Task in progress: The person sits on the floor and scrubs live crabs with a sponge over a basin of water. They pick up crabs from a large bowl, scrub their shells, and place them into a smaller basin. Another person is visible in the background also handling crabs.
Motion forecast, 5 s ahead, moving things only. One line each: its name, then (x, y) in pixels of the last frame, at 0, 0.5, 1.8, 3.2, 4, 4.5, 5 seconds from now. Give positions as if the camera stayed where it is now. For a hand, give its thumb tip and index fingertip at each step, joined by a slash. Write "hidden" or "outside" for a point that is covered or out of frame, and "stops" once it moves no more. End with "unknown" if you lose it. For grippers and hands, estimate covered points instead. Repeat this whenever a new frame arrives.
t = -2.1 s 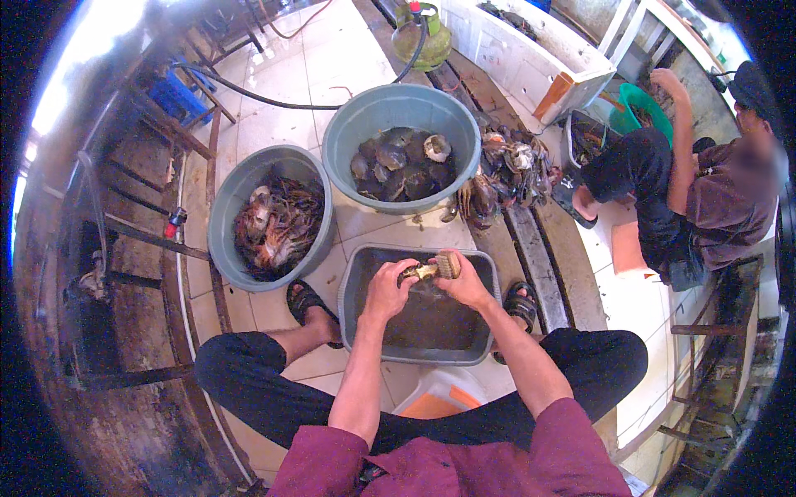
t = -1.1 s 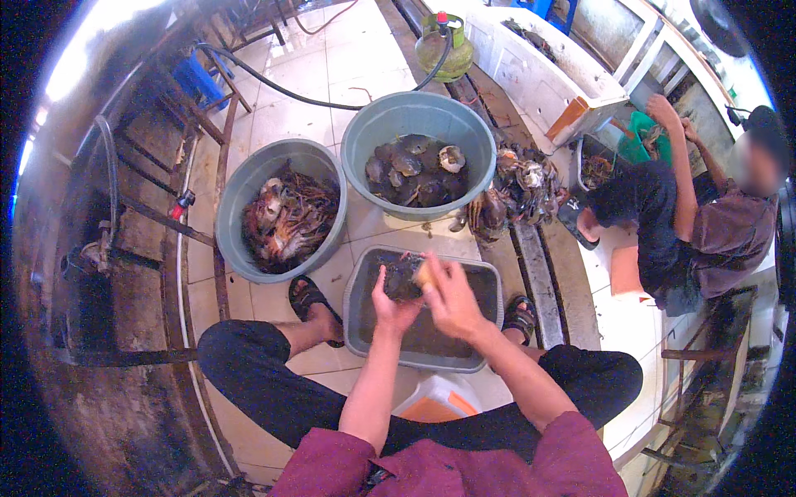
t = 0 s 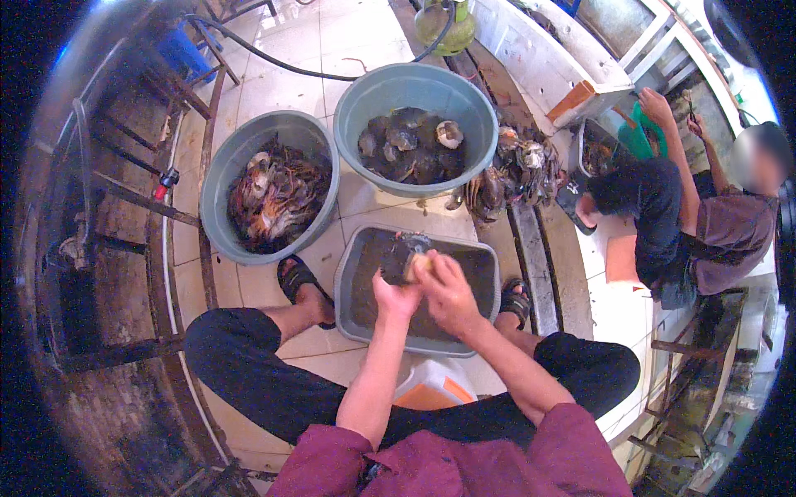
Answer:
dark crab shell: (402, 260) (410, 266) (414, 284) (413, 272) (417, 272) (415, 269) (425, 268)
small wooden scrub brush: (419, 266) (422, 258) (428, 265) (432, 246) (438, 235) (416, 260) (437, 246)
left hand: (390, 257)/(404, 236) (398, 256)/(415, 237) (388, 263)/(412, 260) (402, 253)/(422, 248) (405, 250)/(422, 246) (404, 249)/(421, 246) (414, 248)/(430, 240)
right hand: (433, 275)/(428, 260) (434, 270)/(426, 252) (426, 269)/(432, 252) (434, 275)/(432, 247) (433, 270)/(431, 242) (432, 278)/(424, 252) (439, 284)/(426, 261)

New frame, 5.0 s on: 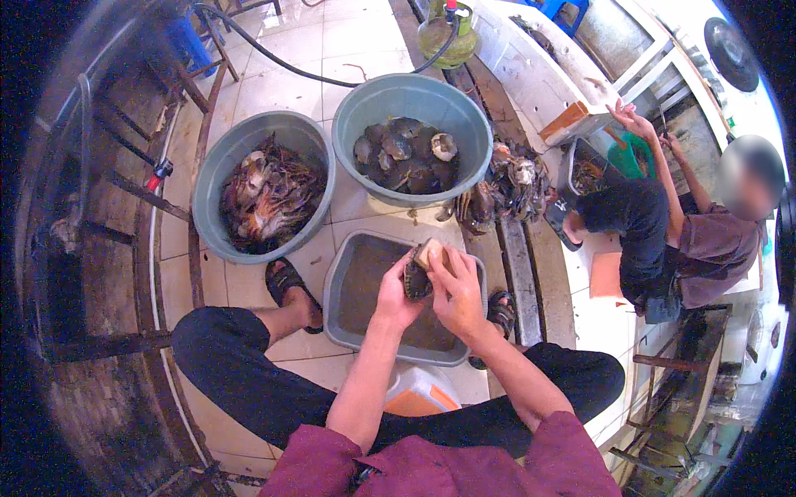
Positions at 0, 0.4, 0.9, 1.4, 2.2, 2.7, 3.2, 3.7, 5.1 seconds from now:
dark crab shell: (415, 276) (416, 275) (409, 265) (406, 264) (409, 284) (411, 286) (409, 275) (407, 286) (387, 306)
small wooden scrub brush: (429, 255) (427, 255) (415, 278) (417, 284) (410, 261) (422, 263) (437, 255) (412, 263) (418, 289)
left hand: (405, 256)/(422, 249) (401, 254)/(417, 244) (396, 251)/(414, 244) (394, 253)/(406, 247) (397, 260)/(416, 253) (403, 257)/(420, 252) (392, 266)/(413, 253) (399, 260)/(419, 252) (374, 296)/(388, 291)
right hand: (429, 292)/(418, 268) (430, 290)/(422, 263) (427, 299)/(419, 276) (429, 303)/(422, 277) (424, 294)/(410, 265) (444, 277)/(430, 254) (441, 283)/(434, 258) (429, 279)/(419, 256) (410, 291)/(407, 286)

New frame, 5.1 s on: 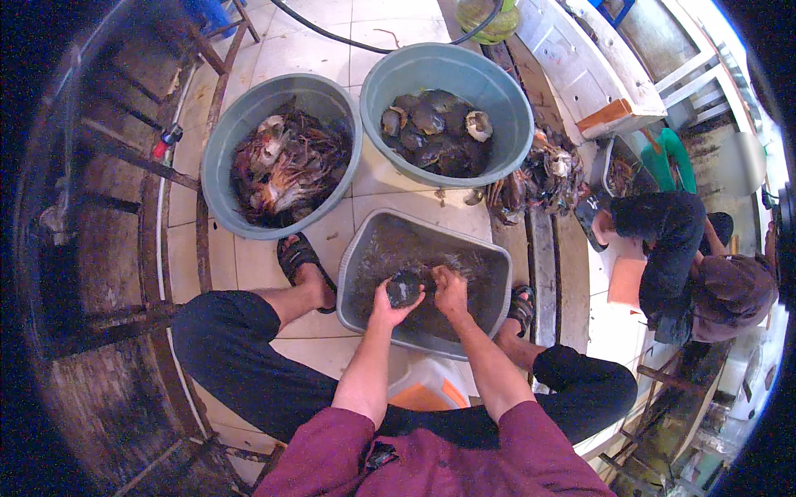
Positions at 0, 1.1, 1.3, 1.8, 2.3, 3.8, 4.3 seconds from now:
dark crab shell: (403, 290) (390, 283) (399, 267) (399, 273) (394, 262) (390, 267) (392, 269)
small wooden scrub brush: (438, 276) (437, 289) (462, 286) (447, 283) (421, 276) (411, 296) (433, 271)
left hand: (390, 277)/(405, 273) (378, 267)/(382, 268) (379, 256)/(386, 254) (387, 253)/(390, 252) (383, 237)/(387, 242) (376, 245)/(378, 247) (381, 247)/(385, 248)
right hand: (429, 277)/(427, 271) (435, 281)/(431, 280) (455, 283)/(464, 281) (455, 294)/(458, 287) (441, 295)/(425, 275) (435, 306)/(417, 295) (432, 302)/(416, 289)

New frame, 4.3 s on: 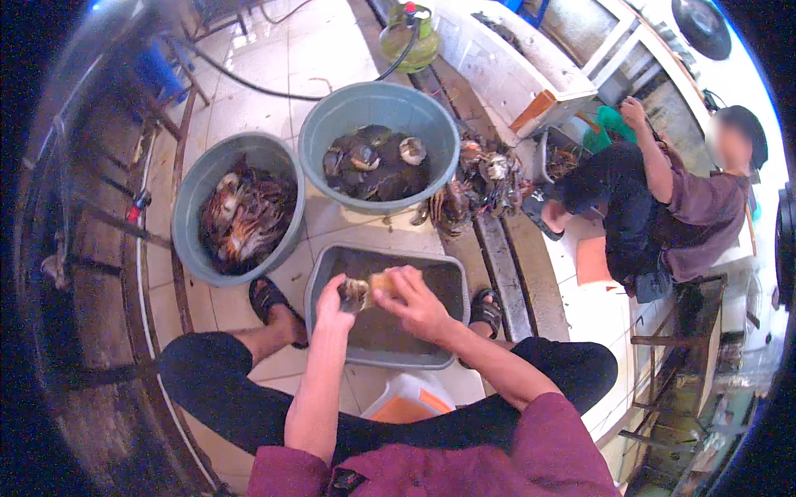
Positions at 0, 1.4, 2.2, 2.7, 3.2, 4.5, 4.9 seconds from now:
small wooden scrub brush: (382, 285) (368, 307) (399, 270) (387, 290) (371, 298) (393, 293) (410, 275)
left hand: (341, 276)/(346, 277) (346, 272)/(350, 273) (349, 262)/(358, 262) (349, 263)/(360, 261) (355, 262)/(366, 260) (372, 272)/(376, 274) (367, 272)/(370, 276)
right hand: (388, 314)/(368, 302) (397, 315)/(369, 304) (408, 298)/(383, 281) (404, 307)/(377, 293) (392, 324)/(366, 313) (410, 323)/(385, 306) (422, 296)/(404, 283)

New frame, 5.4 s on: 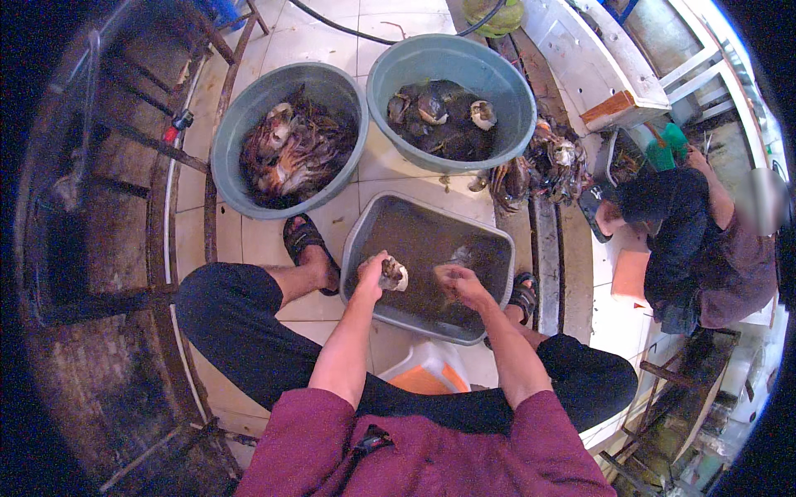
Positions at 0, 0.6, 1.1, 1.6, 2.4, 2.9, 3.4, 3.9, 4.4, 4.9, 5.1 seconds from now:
dark crab shell: (393, 275) (396, 276) (431, 269) (432, 239) (424, 226) (426, 228) (431, 225) (415, 219) (421, 217) (422, 221) (412, 222)
small wooden scrub brush: (444, 278) (431, 282) (461, 258) (465, 244) (442, 234) (450, 229) (480, 218) (446, 233) (424, 243) (445, 231) (444, 233)
left hand: (388, 248)/(391, 254) (388, 251)/(396, 255) (431, 239)/(434, 248) (408, 222)/(428, 223) (403, 205)/(427, 199) (411, 212)/(434, 196) (393, 197)/(424, 194) (401, 196)/(415, 194) (396, 192)/(416, 189) (397, 193)/(414, 194) (389, 193)/(414, 188)
right hand: (445, 276)/(442, 270) (437, 272)/(435, 262) (457, 242)/(451, 242) (454, 235)/(456, 228) (439, 249)/(446, 211) (443, 256)/(433, 228) (470, 230)/(483, 198) (445, 251)/(448, 219) (442, 257)/(429, 236) (449, 255)/(437, 235) (443, 257)/(436, 233)

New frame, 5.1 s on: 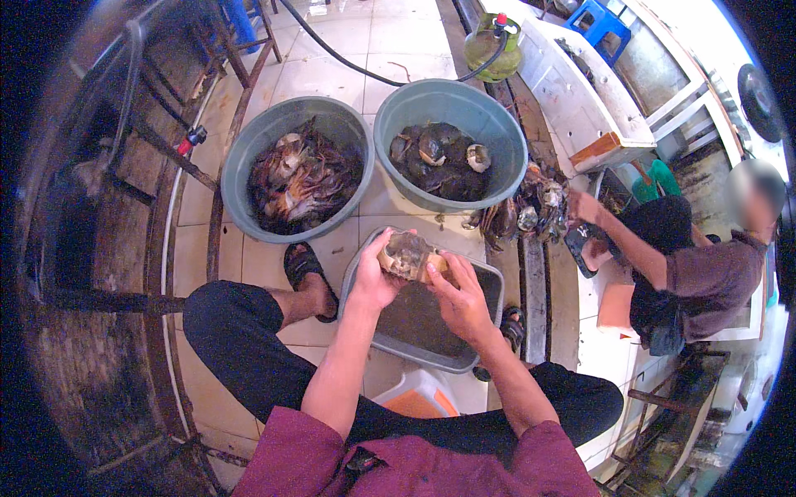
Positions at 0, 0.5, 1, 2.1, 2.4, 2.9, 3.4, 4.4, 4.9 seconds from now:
dark crab shell: (405, 256) (410, 248) (402, 249) (390, 252) (391, 254) (394, 258) (398, 252) (427, 226) (423, 225)
left hand: (386, 229)/(408, 226) (390, 228)/(414, 217) (391, 231)/(408, 219) (374, 228)/(397, 231) (377, 230)/(397, 235) (380, 232)/(397, 239) (387, 224)/(403, 235) (426, 189)/(435, 207) (417, 189)/(430, 204)
right hand: (434, 288)/(428, 265) (434, 284)/(438, 255) (425, 291)/(421, 263) (421, 294)/(425, 278) (420, 318)/(423, 317) (431, 324)/(433, 323) (421, 315)/(426, 313) (426, 310)/(430, 310) (508, 260)/(525, 219)

